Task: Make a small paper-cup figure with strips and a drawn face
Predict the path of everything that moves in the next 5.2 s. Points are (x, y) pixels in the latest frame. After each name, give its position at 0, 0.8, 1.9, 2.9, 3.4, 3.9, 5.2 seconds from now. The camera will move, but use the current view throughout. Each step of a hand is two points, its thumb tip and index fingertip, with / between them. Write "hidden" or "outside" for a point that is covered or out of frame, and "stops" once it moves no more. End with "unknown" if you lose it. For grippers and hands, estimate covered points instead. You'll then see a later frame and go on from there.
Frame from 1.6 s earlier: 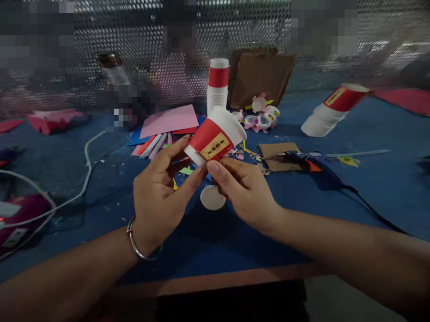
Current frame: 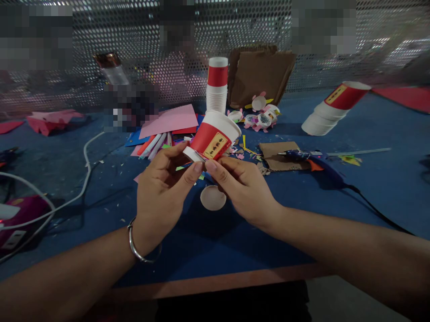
red and white paper cup: (214, 140) (214, 137) (213, 132) (211, 142) (299, 104) (366, 75) (358, 95)
white paper cup bottom: (193, 157) (193, 156) (193, 159) (183, 159) (189, 159) (194, 163) (220, 180)
small metal scissors: hidden hidden (212, 152) (222, 142) (303, 100) (408, 45) (240, 152)
left hand: (204, 163)/(192, 145) (207, 167)/(192, 143) (207, 169)/(192, 143) (175, 147)/(184, 145) (182, 150)/(187, 148) (188, 153)/(194, 151) (228, 187)/(227, 170)
right hand: (203, 157)/(221, 185) (197, 162)/(221, 183) (206, 151)/(224, 178) (218, 149)/(213, 141) unknown

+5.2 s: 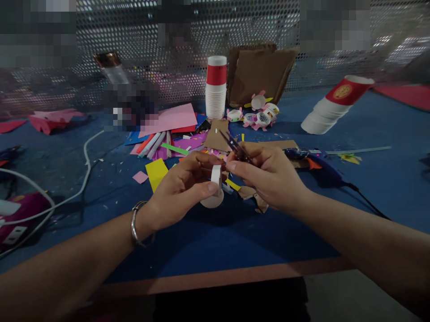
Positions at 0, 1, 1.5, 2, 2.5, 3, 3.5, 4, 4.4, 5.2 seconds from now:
white paper cup bottom: (216, 176) (218, 164) (214, 167) (207, 159) (209, 162) (212, 161) (213, 166) (213, 167) (210, 166) (214, 174)
small metal scissors: (236, 148) (233, 155) (231, 159) (235, 151) (232, 159) (225, 162) (225, 167) (223, 164) (233, 152) (226, 162)
left hand: (224, 183)/(223, 167) (223, 176)/(220, 158) (222, 182)/(215, 162) (217, 170)/(207, 147) (211, 165)/(209, 148) (225, 177)/(202, 152) (227, 182)/(205, 160) (227, 182)/(208, 158) (208, 169)/(205, 152) (207, 168)/(219, 160)
right hand: (221, 168)/(231, 171) (212, 171)/(223, 168) (219, 167)/(224, 169) (225, 156)/(229, 166) (221, 160)/(225, 164) (213, 171)/(219, 169) (212, 175)/(224, 179) (219, 165)/(228, 178) (228, 151)/(237, 167) (223, 164)/(233, 175)

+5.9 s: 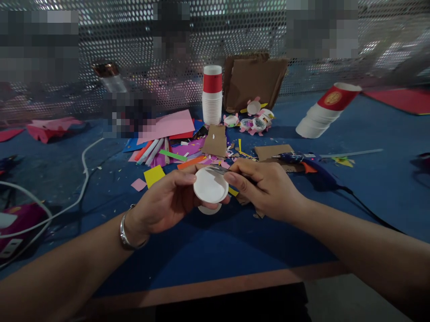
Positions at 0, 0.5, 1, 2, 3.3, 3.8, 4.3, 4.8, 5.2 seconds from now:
white paper cup bottom: (210, 185) (210, 185) (211, 187) (191, 165) (188, 185) stops
white paper cup bottom: (210, 209) (210, 209) (210, 209) (210, 209) (210, 209) (221, 193) (205, 173) (202, 170) (201, 171)
small metal scissors: (226, 171) (225, 172) (225, 173) (232, 178) (227, 188) (239, 173) (227, 170) (220, 180) (219, 180)
left hand: (202, 177)/(220, 176) (203, 180)/(218, 166) (200, 183)/(212, 174) (185, 159)/(187, 155) (187, 165)/(190, 162) (216, 181)/(219, 180) (211, 186)/(209, 160) (206, 186)/(208, 160) (207, 186)/(213, 162)
right hand: (221, 174)/(233, 190) (221, 176)/(237, 190) (224, 175)/(239, 192) (220, 188)/(235, 184) (224, 196)/(227, 196) (227, 178)/(229, 177) (219, 178)/(222, 177) (214, 183)/(220, 188) (213, 185)/(222, 192)

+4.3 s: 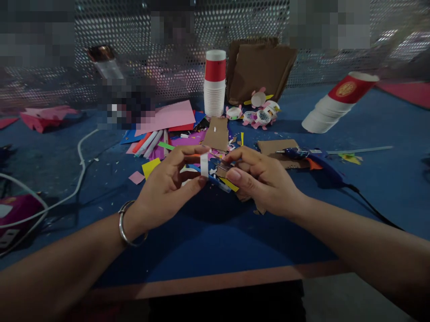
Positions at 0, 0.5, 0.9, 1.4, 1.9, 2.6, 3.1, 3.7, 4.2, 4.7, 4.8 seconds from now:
white paper cup bottom: (204, 166) (201, 163) (200, 165) (198, 165) (203, 169) (201, 170) (212, 195) (207, 194) (210, 188) (205, 178) (205, 178)
small metal scissors: (228, 164) (221, 175) (219, 175) (220, 176) (221, 171) (221, 171) (229, 174) (232, 174) (235, 170) (225, 173) (225, 173)
left hand: (211, 180)/(209, 153) (205, 180)/(208, 153) (207, 180)/(214, 155) (206, 185)/(202, 150) (208, 184)/(214, 158) (208, 182)/(213, 156) (215, 177)/(210, 204) (220, 196)/(216, 197) (221, 195)/(220, 193) (215, 183)/(213, 183) (216, 185)/(213, 183)
right hand: (220, 172)/(223, 171) (214, 177)/(221, 183) (213, 179)/(222, 187) (214, 181)/(226, 188) (218, 177)/(232, 186) (218, 178)/(236, 186) (212, 186)/(226, 185) (210, 185)/(223, 187) (216, 188)/(230, 184) (218, 189)/(225, 180) (218, 189)/(226, 181)

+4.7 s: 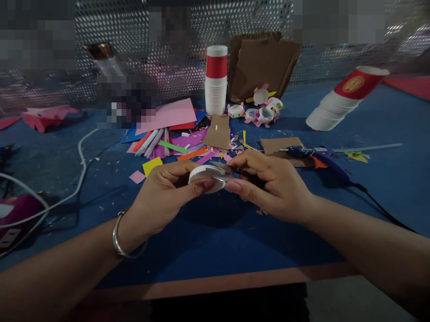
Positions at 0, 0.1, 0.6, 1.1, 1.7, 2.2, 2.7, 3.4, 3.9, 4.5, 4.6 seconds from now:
white paper cup bottom: (206, 178) (206, 178) (209, 187) (211, 188) (208, 188) (207, 188) (205, 187) (206, 187) (205, 184) (207, 180) (207, 176)
small metal scissors: (227, 173) (227, 173) (226, 181) (230, 184) (228, 182) (230, 166) (222, 175) (222, 181) (227, 160) (234, 173) (234, 173)
left hand: (217, 183)/(214, 183) (217, 185)/(214, 182) (213, 193)/(220, 191) (222, 198)/(217, 201) (220, 197)/(219, 197) (220, 195)/(214, 190) (220, 187)/(214, 188) (215, 190)/(213, 195) (218, 189)/(211, 168) (215, 190)/(202, 160) (212, 185)/(199, 154)
right hand: (220, 189)/(227, 179) (220, 189)/(228, 181) (221, 197)/(225, 185) (222, 197)/(228, 188) (223, 192)/(231, 190) (224, 170)/(238, 186) (219, 180)/(231, 189) (220, 186)/(233, 194) (224, 164)/(235, 176) (210, 188)/(229, 187) (210, 188)/(228, 187)

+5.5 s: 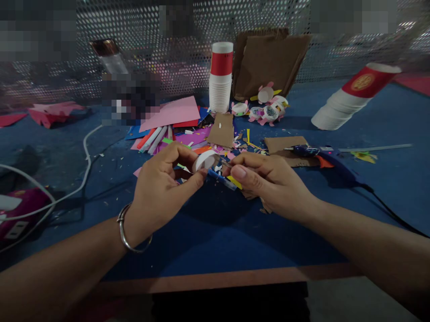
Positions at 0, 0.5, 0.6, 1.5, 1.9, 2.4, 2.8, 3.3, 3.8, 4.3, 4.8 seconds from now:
white paper cup bottom: (204, 162) (206, 164) (209, 163) (206, 165) (206, 169) (205, 166) (208, 172) (208, 172) (206, 186) (214, 198) (210, 200)
small metal scissors: (226, 164) (223, 169) (222, 169) (222, 175) (223, 178) (224, 175) (224, 174) (224, 174) (224, 179) (236, 179) (232, 182)
left hand: (208, 172)/(197, 168) (210, 178)/(207, 174) (209, 177)/(206, 175) (209, 181)/(205, 181) (209, 185)/(205, 180) (203, 183)/(201, 175) (201, 186)/(204, 185) (202, 188)/(205, 187) (213, 190)/(215, 185) (229, 200)/(222, 198) (226, 200)/(216, 206)
right hand: (224, 173)/(232, 184) (220, 174)/(236, 192) (220, 174)/(234, 193) (217, 179)/(242, 197) (219, 183)/(250, 198) (223, 175)/(244, 192) (222, 179)/(242, 194) (225, 178)/(251, 194) (214, 193)/(236, 195) (215, 190)/(230, 191) (215, 196)/(233, 194)

